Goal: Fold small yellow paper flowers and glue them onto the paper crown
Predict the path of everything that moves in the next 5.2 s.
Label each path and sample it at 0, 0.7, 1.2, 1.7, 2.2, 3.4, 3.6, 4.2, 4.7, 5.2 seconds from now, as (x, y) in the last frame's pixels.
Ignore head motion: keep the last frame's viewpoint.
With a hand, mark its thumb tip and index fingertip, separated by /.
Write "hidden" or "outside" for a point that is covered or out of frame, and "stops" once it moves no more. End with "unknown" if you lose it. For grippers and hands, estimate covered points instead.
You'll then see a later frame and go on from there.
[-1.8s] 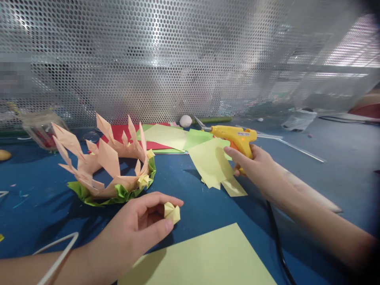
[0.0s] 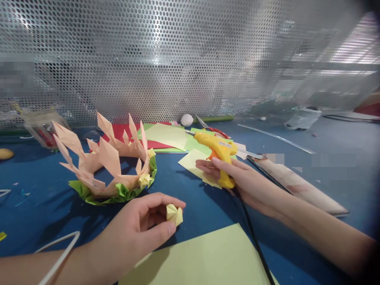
yellow hot glue gun: (218, 148) (244, 150) (228, 175) (228, 176) (226, 177) (227, 177) (228, 177) (231, 180) (234, 181) (236, 181)
small yellow paper flower: (174, 215) (168, 198) (167, 201) (168, 203) (168, 203) (167, 202) (168, 204) stops
pale yellow paper scrap: (195, 162) (205, 156) stops
left hand: (179, 222)/(185, 208) (170, 199)/(170, 192) (183, 213)/(177, 198) (184, 222)/(179, 213) (183, 216)/(180, 210) (182, 218)/(178, 214) (180, 220)/(180, 208) (179, 226)/(183, 205) (179, 222)/(181, 206) (179, 221)/(181, 206)
right hand: (209, 157)/(201, 160) (215, 167)/(238, 176) (218, 189)/(227, 191) (216, 186)/(230, 192) (216, 186)/(222, 190) (216, 182)/(226, 191) (216, 183)/(224, 191) (217, 182)/(224, 189) (219, 184)/(228, 190) (219, 183)/(228, 190)

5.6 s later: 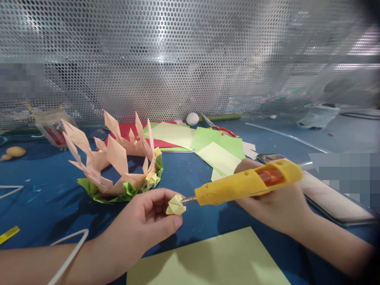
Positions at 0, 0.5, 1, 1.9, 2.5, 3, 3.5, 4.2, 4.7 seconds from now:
yellow hot glue gun: (251, 183) (259, 188) (267, 202) (269, 194) (269, 195) (272, 197) (257, 179) (242, 160) (242, 160)
small yellow paper flower: (175, 206) (174, 208) (174, 205) (174, 203) (177, 207) (179, 208) (179, 207) (193, 248) (210, 253)
left hand: (187, 223)/(185, 210) (188, 224)/(173, 214) (188, 217)/(174, 210) (190, 219)/(188, 197) (195, 220)/(192, 195) (192, 221)/(191, 199) (187, 207)/(200, 219) (192, 265)/(216, 236) (213, 256)/(234, 265)
right hand: (230, 183)/(241, 191) (236, 183)/(244, 190) (239, 186)/(245, 197) (237, 180)/(252, 194) (237, 181)/(251, 194) (234, 184)/(246, 193) unknown

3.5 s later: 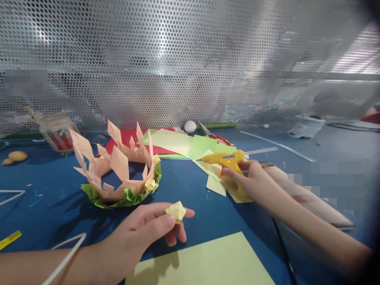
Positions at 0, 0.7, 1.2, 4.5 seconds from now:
yellow hot glue gun: (247, 187) (234, 168) stops
small yellow paper flower: (176, 211) (188, 247) (202, 251) (188, 226)
peach paper crown with green leaves: (119, 173) (119, 173) (119, 173) (153, 191)
left hand: (183, 212)/(195, 223) (186, 260)/(208, 237) (202, 251)/(223, 263) (164, 242)/(174, 253)

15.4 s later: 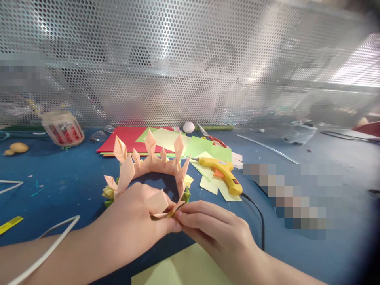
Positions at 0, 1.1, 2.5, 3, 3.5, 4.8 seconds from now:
left hand: (182, 218)/(177, 225) (185, 220)/(179, 165) (169, 209)/(177, 214) (175, 185)/(179, 214) (167, 205)/(182, 207) (172, 207)/(174, 223)
right hand: (186, 227)/(174, 226) (178, 241)/(176, 220) (182, 236)/(168, 235) (184, 234)/(172, 233) (182, 231)/(169, 229) (185, 231)/(169, 230)

